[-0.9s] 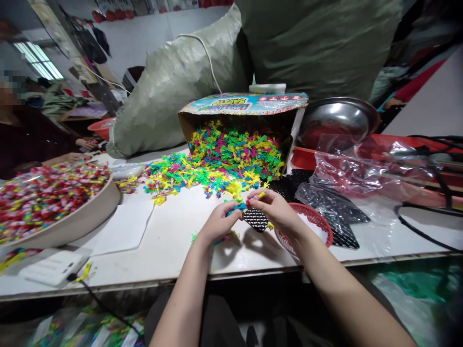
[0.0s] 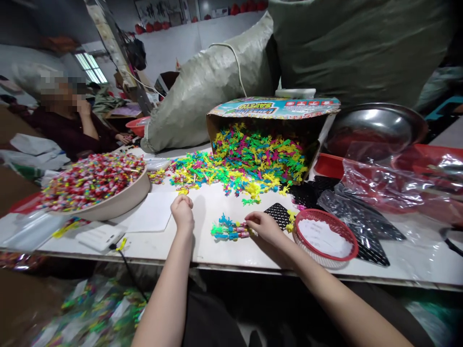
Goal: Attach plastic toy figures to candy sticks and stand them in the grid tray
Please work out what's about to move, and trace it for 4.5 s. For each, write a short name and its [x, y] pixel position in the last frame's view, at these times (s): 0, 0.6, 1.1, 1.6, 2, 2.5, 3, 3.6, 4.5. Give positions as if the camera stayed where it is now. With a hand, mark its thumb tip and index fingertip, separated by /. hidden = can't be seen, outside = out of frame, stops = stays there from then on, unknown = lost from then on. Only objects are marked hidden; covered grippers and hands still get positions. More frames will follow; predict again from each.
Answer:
yellow plastic toy figure: hidden hidden [191, 187] [198, 187] [248, 201] [247, 206] [247, 204] [248, 216] [257, 209]
left hand: [188, 203]/[187, 204] [188, 198]/[189, 191] [195, 194]/[194, 191] [193, 188]/[192, 188] [241, 201]/[236, 201] [203, 195]/[203, 190] [198, 195]/[200, 193] [185, 197]/[185, 192] [242, 198]/[241, 189]
right hand: [247, 221]/[244, 221] [253, 211]/[249, 213] [261, 204]/[255, 205] [260, 204]/[255, 204] [256, 208]/[251, 202] [258, 210]/[253, 210] [259, 209]/[255, 211] [259, 215]/[262, 223] [269, 202]/[263, 198]

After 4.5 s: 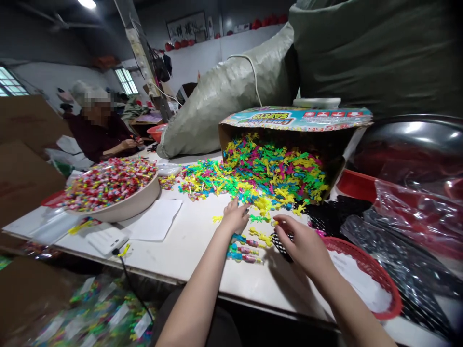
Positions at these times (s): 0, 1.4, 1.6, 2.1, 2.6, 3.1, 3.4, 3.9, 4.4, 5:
magenta toy figure with blue base: hidden [259, 205] [267, 220] [254, 206] [250, 206] [260, 215] [264, 219] [266, 218] [266, 218] [273, 224]
left hand: [249, 215]/[249, 205] [250, 198]/[253, 202] [258, 205]/[256, 213] [259, 206]/[251, 206] [256, 205]/[249, 206] [266, 215]/[266, 217] [271, 220]/[270, 223] [270, 221]/[268, 226] [268, 220]/[266, 225] [272, 226]/[267, 232]
right hand: [279, 228]/[273, 221] [288, 216]/[284, 213] [295, 211]/[291, 212] [285, 217]/[282, 216] [286, 217]/[286, 215] [290, 214]/[293, 209] [291, 215]/[295, 209] [291, 215]/[292, 210] [289, 216]/[290, 209] [286, 216]/[288, 212]

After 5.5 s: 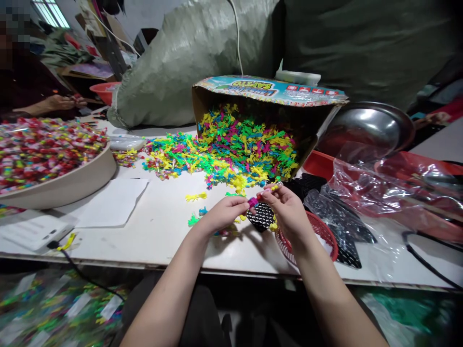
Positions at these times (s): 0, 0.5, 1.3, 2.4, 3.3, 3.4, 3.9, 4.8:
magenta toy figure with blue base: [251, 202] [252, 204] [251, 206] [248, 208] [212, 218] stops
red candy stick with yellow handle: [267, 192] [267, 193] [265, 194] [263, 195] [231, 221] stops
left hand: [253, 204]/[254, 215] [253, 205]/[251, 218] [250, 206]/[249, 217] [249, 206]/[248, 218] [183, 194]/[188, 189] [183, 194]/[187, 189] [169, 187]/[170, 178] [173, 185]/[174, 180]
right hand: [264, 192]/[265, 189] [263, 193]/[265, 190] [260, 196]/[260, 193] [257, 197]/[258, 194] [227, 218]/[227, 218] [225, 220]/[225, 219] [238, 211]/[234, 208] [244, 212]/[235, 212]

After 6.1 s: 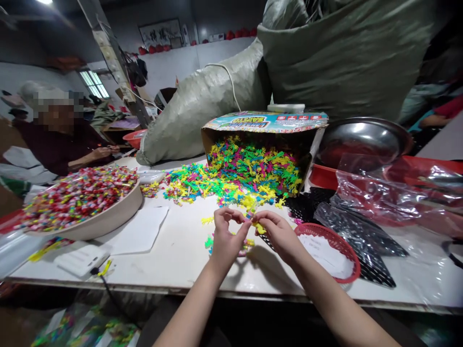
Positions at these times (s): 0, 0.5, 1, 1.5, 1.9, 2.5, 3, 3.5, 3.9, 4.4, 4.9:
yellow plastic toy figure: [256, 224] [252, 220] [235, 212] [238, 208] [243, 204] [253, 213] [257, 214] [257, 217] [254, 218] [250, 220] [237, 218]
red candy stick with pale handle: [245, 218] [266, 221] [278, 204] [269, 208] [274, 205] [278, 203] [276, 205] [274, 208] [272, 212] [266, 213] [257, 224]
left hand: [248, 222]/[234, 214] [249, 213]/[250, 213] [233, 207]/[233, 211] [246, 209]/[234, 206] [248, 208]/[243, 200] [255, 216]/[255, 217] [256, 219]/[257, 217] [255, 221]/[257, 220] [253, 222]/[255, 221] [248, 224]/[251, 226] [207, 211]/[211, 207]
right hand: [258, 219]/[254, 220] [268, 212]/[265, 219] [281, 199]/[277, 201] [268, 208]/[268, 204] [273, 205]/[273, 202] [278, 203]/[278, 201] [276, 203]/[276, 202] [272, 209]/[273, 206] [267, 211]/[269, 210] [264, 213]/[265, 211] [253, 227]/[255, 222]

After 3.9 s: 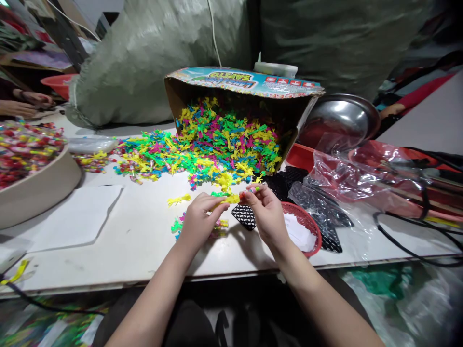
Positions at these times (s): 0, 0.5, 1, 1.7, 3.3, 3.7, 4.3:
yellow plastic toy figure: [230, 200] [224, 201] [209, 200] [195, 220] hidden hidden hidden
yellow plastic toy figure: [179, 200] [179, 200] [179, 200] [161, 189] [186, 182] [222, 188] [224, 190]
red candy stick with pale handle: [251, 193] [245, 194] [232, 207] [216, 222] hidden hidden hidden
left hand: [228, 205]/[230, 203] [223, 207]/[225, 207] [172, 190]/[178, 185] [162, 193]/[159, 189] [182, 187]/[180, 184] [227, 195]/[221, 188] [230, 196]/[225, 189]
right hand: [246, 192]/[248, 191] [241, 195]/[242, 191] [228, 210]/[230, 203] [214, 219]/[214, 217] [225, 209]/[228, 192] unknown

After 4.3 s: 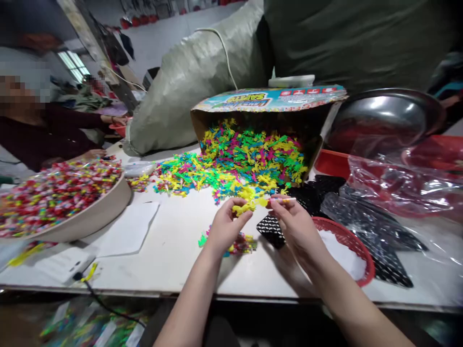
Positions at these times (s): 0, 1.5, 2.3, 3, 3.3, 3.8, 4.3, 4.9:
yellow plastic toy figure: [246, 206] [249, 208] [246, 210] [252, 216] [253, 216] [252, 216] [230, 221] [221, 232]
red candy stick with yellow handle: [279, 201] [279, 202] [278, 203] [272, 208] [272, 208] [271, 208] [257, 221] [240, 235]
left hand: [251, 212]/[247, 205] [248, 213]/[247, 208] [250, 213]/[248, 212] [256, 220]/[252, 228] [257, 221]/[253, 228] [256, 220]/[253, 227] [233, 224]/[233, 219] [218, 208]/[221, 206]
right hand: [272, 201]/[272, 197] [278, 199]/[275, 199] [272, 204]/[272, 199] [268, 209]/[266, 208] [267, 210]/[263, 210] [266, 210]/[263, 209] [255, 221]/[252, 219] [242, 233]/[241, 237]

